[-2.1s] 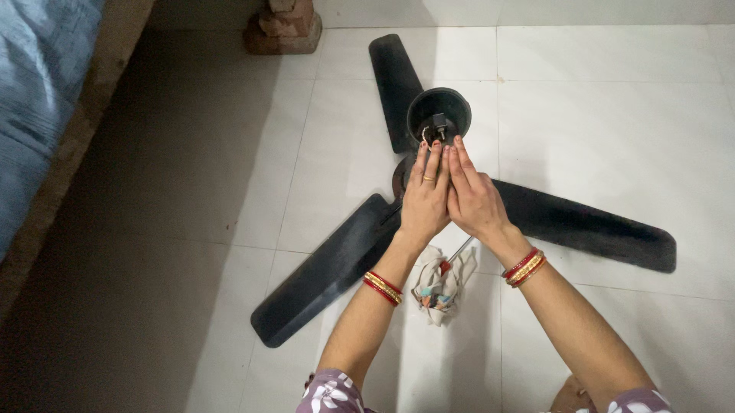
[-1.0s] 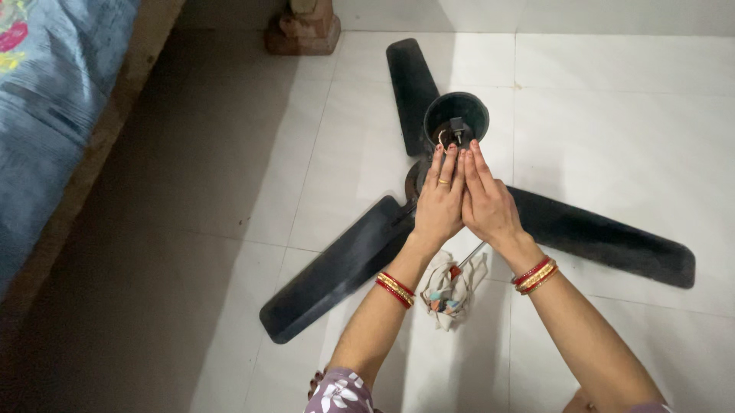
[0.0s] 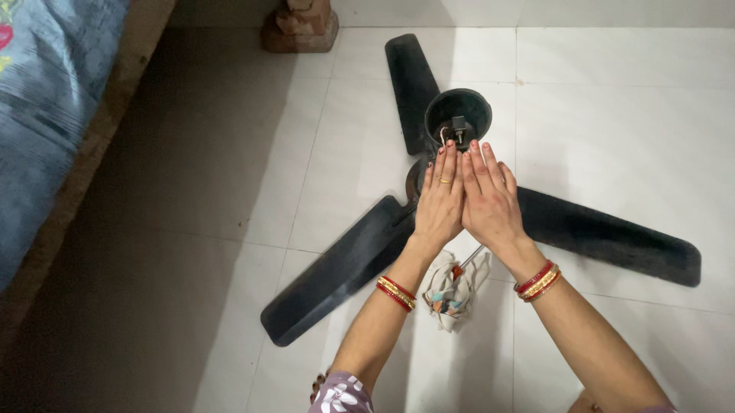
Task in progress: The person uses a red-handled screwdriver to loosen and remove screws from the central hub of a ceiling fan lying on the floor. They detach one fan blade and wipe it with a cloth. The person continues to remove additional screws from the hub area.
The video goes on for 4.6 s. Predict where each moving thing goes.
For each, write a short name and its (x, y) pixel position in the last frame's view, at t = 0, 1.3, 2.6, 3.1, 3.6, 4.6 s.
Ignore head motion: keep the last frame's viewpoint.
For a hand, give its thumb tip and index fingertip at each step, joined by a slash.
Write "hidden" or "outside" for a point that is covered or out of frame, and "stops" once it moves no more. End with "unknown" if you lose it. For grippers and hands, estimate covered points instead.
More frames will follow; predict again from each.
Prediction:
red-handled screwdriver: (465, 264) (466, 264) (435, 185) stops
off-white patterned cloth: (451, 291) (455, 304) (430, 278) stops
left hand: (464, 191)/(461, 153) (447, 285)/(442, 276) (432, 191)/(431, 176) (430, 191)/(433, 165) (429, 192)/(428, 170) (434, 188)/(446, 166)
right hand: (467, 188)/(466, 153) (472, 274)/(462, 262) (432, 202)/(435, 194) (434, 205)/(435, 198) (437, 205)/(436, 198) (435, 199)/(438, 182)

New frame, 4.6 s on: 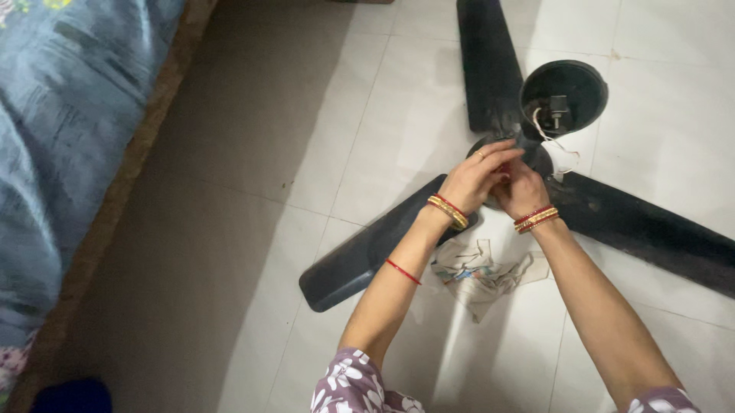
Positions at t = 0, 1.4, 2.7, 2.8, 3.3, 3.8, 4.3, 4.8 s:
red-handled screwdriver: (502, 170) (497, 162) (493, 152) stops
left hand: (499, 175)/(520, 150) (497, 166)/(508, 141) (488, 160)/(500, 129) (488, 159)/(498, 129) (488, 160)/(497, 130) (488, 158)/(498, 131) (490, 155)/(494, 129) (499, 155)/(499, 135)
right hand: (494, 182)/(500, 163) (488, 182)/(498, 155) (487, 165)/(494, 148) (486, 166)/(492, 150) (485, 161)/(494, 148) (484, 165)/(488, 145) stops

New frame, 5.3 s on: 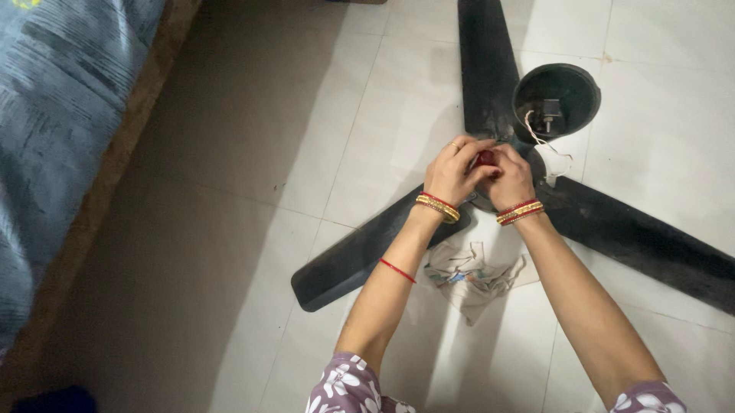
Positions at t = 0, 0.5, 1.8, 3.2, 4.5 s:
red-handled screwdriver: (486, 161) (527, 171) (573, 181) (574, 183) (566, 175)
left hand: (490, 170)/(489, 145) (519, 177)/(525, 153) (561, 185)/(579, 164) (562, 183)/(600, 163) (549, 179)/(585, 155)
right hand: (481, 168)/(482, 153) (515, 183)/(519, 169) (558, 188)/(569, 177) (556, 184)/(581, 174) (553, 181)/(564, 164)

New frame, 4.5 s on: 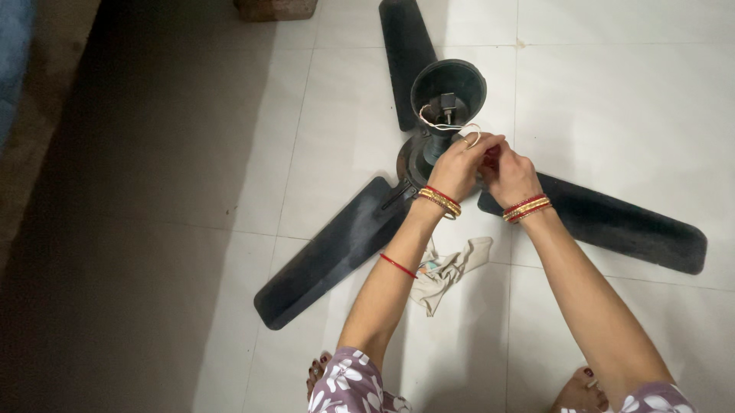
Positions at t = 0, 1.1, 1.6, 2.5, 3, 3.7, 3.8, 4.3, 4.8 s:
left hand: (476, 163)/(500, 136) (477, 152)/(487, 131) (490, 164)/(490, 143) (494, 161)/(500, 129) (486, 173)/(485, 143) (468, 217)/(470, 198) stops
right hand: (484, 164)/(491, 148) (484, 164)/(491, 144) (489, 168)/(490, 145) (492, 168)/(490, 131) (490, 163)/(499, 150) (499, 153)/(510, 137) (498, 153)/(510, 138) (490, 159)/(533, 114) (485, 143)/(488, 120)

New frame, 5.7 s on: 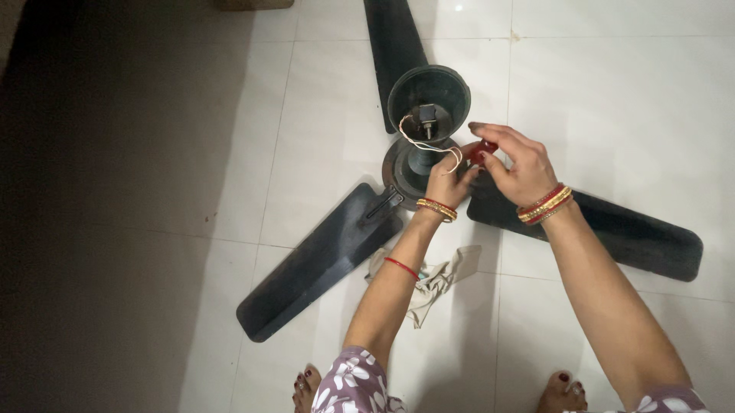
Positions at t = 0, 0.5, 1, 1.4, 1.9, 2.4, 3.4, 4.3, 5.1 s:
red-handled screwdriver: (478, 155) (476, 155) (480, 156) (482, 162) (491, 166) (483, 165) (509, 95) (493, 78) (493, 88)
left hand: (476, 171)/(476, 146) (475, 158)/(477, 141) (485, 166)/(484, 144) (485, 166)/(484, 145) (478, 182)/(482, 152) (448, 208)/(449, 184) (411, 159)/(409, 144) (427, 142)/(424, 135) (435, 147)/(435, 142)
right hand: (484, 156)/(477, 134) (479, 163)/(476, 140) (486, 150)/(489, 146) (481, 156)/(487, 146) (480, 166)/(494, 140) (481, 170)/(485, 136) (494, 106)/(528, 73) (480, 100)/(500, 70) (480, 110)/(503, 83)

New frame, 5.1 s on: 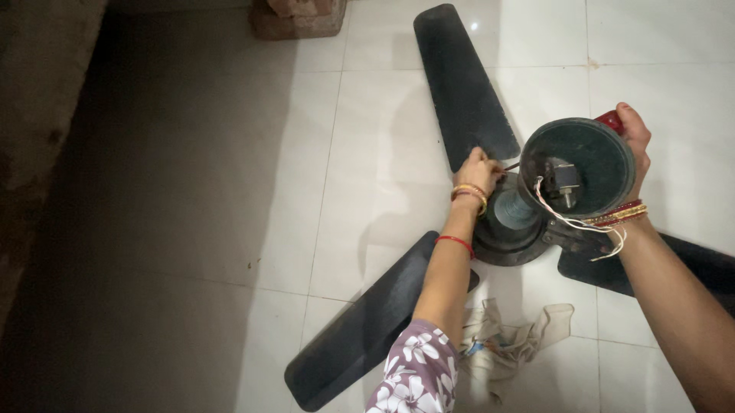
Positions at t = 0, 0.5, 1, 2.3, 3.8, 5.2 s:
red-handled screwdriver: (602, 123) (518, 163) (518, 163) hidden (505, 162) (535, 126)
left hand: (499, 175)/(499, 170) (500, 176)/(501, 168) (499, 177)/(503, 168) (497, 173)/(495, 169) (484, 174)/(497, 165) (484, 180)/(498, 161)
right hand: (581, 147)/(618, 118) (600, 144)/(585, 112) (593, 133)/(579, 115) (560, 133)/(543, 124) (544, 126)/(536, 121) (551, 113)/(550, 92)

